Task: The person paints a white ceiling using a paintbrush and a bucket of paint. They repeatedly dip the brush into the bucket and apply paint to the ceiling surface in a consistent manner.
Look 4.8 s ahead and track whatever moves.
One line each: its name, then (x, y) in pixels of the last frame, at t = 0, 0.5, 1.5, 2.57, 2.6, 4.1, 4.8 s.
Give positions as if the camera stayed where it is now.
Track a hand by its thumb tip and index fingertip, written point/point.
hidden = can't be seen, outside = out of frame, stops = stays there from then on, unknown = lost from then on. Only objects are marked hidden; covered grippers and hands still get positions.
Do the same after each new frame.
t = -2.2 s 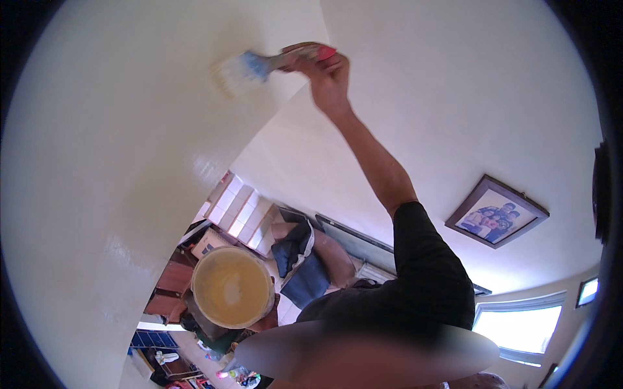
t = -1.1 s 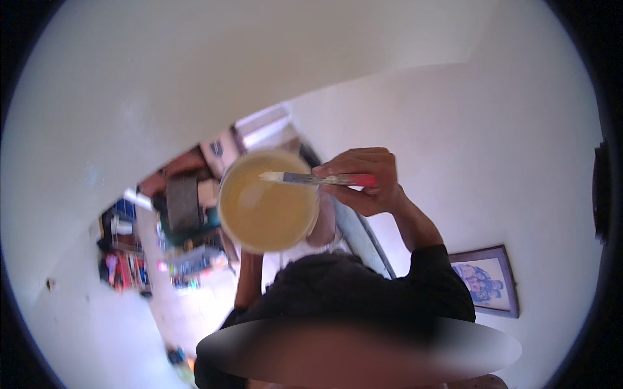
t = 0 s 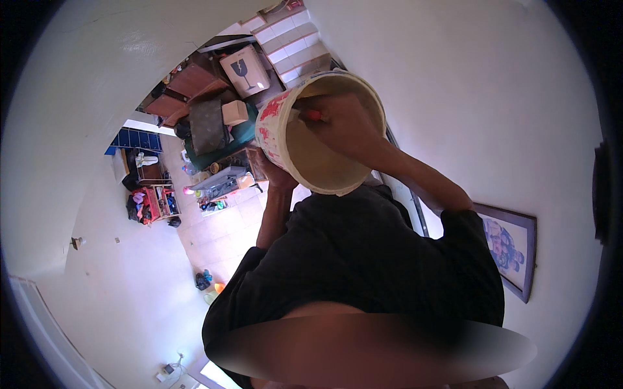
paintbrush with red-tipped handle: (300, 114) (308, 111) outside outside outside (303, 83) (310, 100)
white plastic paint bucket: (321, 133) (308, 120) (270, 113) (264, 120) (264, 119) (274, 118) (304, 104)
left hand: (254, 148)/(277, 125) (265, 148)/(270, 125) (235, 150)/(253, 123) (236, 158)/(259, 128) (234, 157)/(260, 127) (233, 148)/(255, 120) (239, 147)/(267, 114)
right hand: (307, 121)/(298, 105) (329, 102)/(323, 96) outside (459, 2)/outside (452, 7)/outside (321, 103)/(310, 78) (326, 99)/(323, 89)

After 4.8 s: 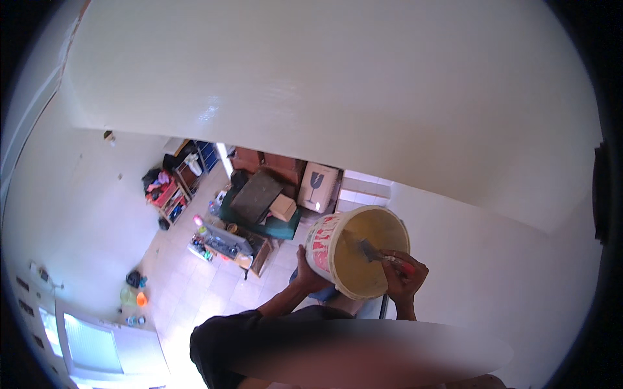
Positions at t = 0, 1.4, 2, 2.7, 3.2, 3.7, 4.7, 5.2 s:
paintbrush with red-tipped handle: (375, 255) (354, 250) (355, 253) (376, 256) (412, 242) outside outside hidden
white plastic paint bucket: (358, 252) (344, 258) (337, 252) (353, 251) (351, 245) (349, 243) (344, 240) (350, 244)
right hand: (384, 261)/(387, 254) (361, 252)/(360, 246) (371, 247)/(368, 249) (377, 257)/(380, 253) (419, 254)/(425, 242) outside outside unknown

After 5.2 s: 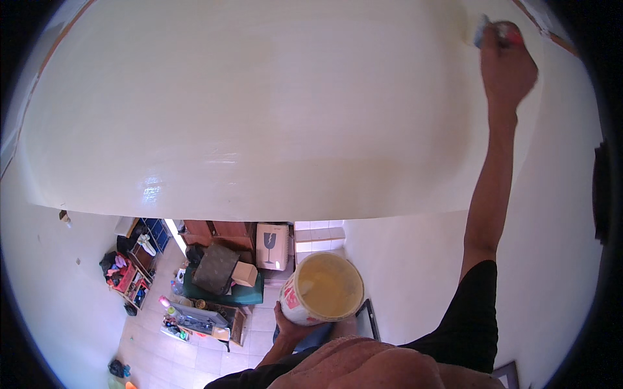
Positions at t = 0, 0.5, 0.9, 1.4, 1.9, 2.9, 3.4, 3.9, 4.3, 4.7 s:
paintbrush with red-tipped handle: (488, 33) outside outside outside (531, 94) (344, 301) (326, 300) (349, 276) (386, 249) (359, 284)
white plastic paint bucket: (323, 289) (314, 290) (320, 288) (319, 289) (319, 291) (326, 294) (331, 316) (323, 295) (331, 278) (338, 292)
right hand: (477, 16)/(486, 21) outside outside outside (544, 103)/(539, 96) (352, 306)/(354, 293) (328, 306)/(322, 296) (362, 273)/(357, 268) (403, 244)/(394, 243) (376, 277)/(370, 275)

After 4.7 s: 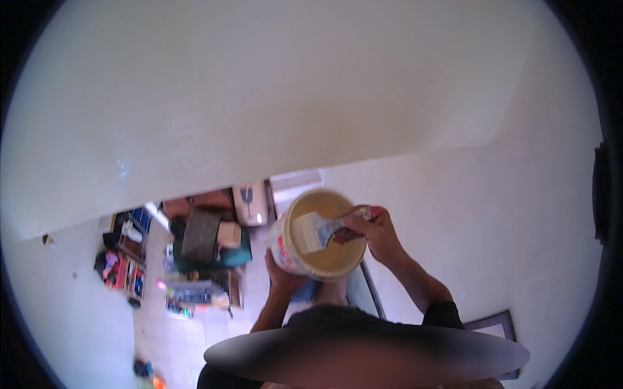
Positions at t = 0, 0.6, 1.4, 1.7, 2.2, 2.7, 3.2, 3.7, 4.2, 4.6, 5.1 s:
paintbrush with red-tipped handle: (335, 226) outside outside outside hidden outside (146, 60) (325, 249) (314, 245) (296, 244) (305, 239)
white plastic paint bucket: (318, 235) (294, 231) (278, 238) (288, 234) (272, 238) (283, 235) (274, 239) (308, 241) (300, 246) (308, 260) (303, 249)
left hand: (265, 248)/(292, 230) (252, 250)/(278, 230) (243, 256)/(270, 235) (243, 257)/(269, 237) (238, 259)/(266, 239) (242, 256)/(271, 237) (241, 254)/(272, 235) (243, 247)/(280, 234) (242, 259)/(264, 242) (251, 257)/(273, 246) (261, 265)/(275, 247)
right hand: (351, 216)/(345, 214) outside outside outside outside outside (176, 96)/(163, 85) (336, 250)/(330, 242) (322, 252)/(321, 240) (302, 252)/(295, 243) (314, 234)/(309, 232)

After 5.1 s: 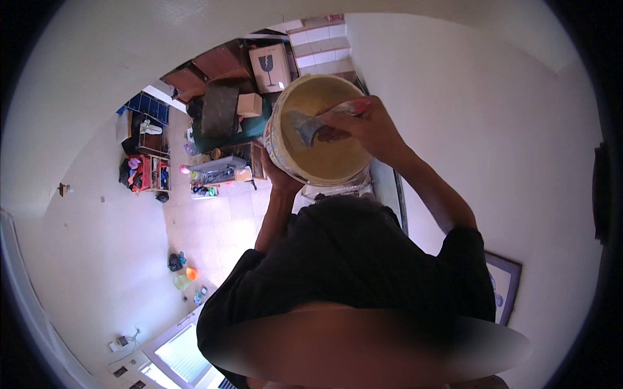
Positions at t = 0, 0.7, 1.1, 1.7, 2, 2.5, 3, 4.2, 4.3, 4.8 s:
paintbrush with red-tipped handle: (318, 123) hidden hidden hidden hidden hidden hidden (315, 116) (317, 136) (330, 115)
white plastic paint bucket: (319, 130) (303, 121) (300, 120) hidden hidden hidden hidden (334, 138) (335, 143) (321, 120)
left hand: (265, 152)/(285, 127) (257, 139)/(286, 115) (252, 144)/(283, 120) unknown

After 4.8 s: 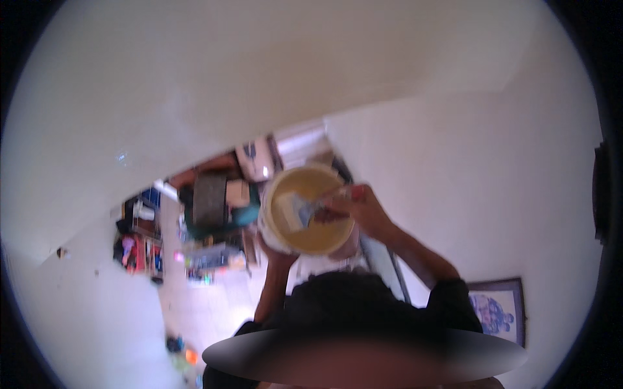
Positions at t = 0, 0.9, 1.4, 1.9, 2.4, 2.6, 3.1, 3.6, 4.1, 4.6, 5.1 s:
paintbrush with red-tipped handle: (313, 207) (532, 27) hidden outside (57, 44) hidden hidden (332, 210) (328, 221) (313, 225) (324, 204)
white plastic paint bucket: (307, 209) (292, 212) (277, 216) (278, 215) (273, 219) (272, 215) (278, 212) (301, 204) (312, 205) (327, 226) (311, 209)
left hand: (262, 230)/(281, 209) (254, 239)/(277, 210) (241, 245)/(266, 217) (243, 243)/(269, 216) (240, 248)/(264, 220) (239, 244)/(264, 217) (247, 234)/(271, 211) (254, 216)/(283, 200) (248, 227)/(272, 205) (265, 226)/(291, 212) (276, 231)/(286, 213)
right hand: (328, 201)/(320, 195) (541, 37)/(538, 33) (55, 93)/(55, 103) unknown

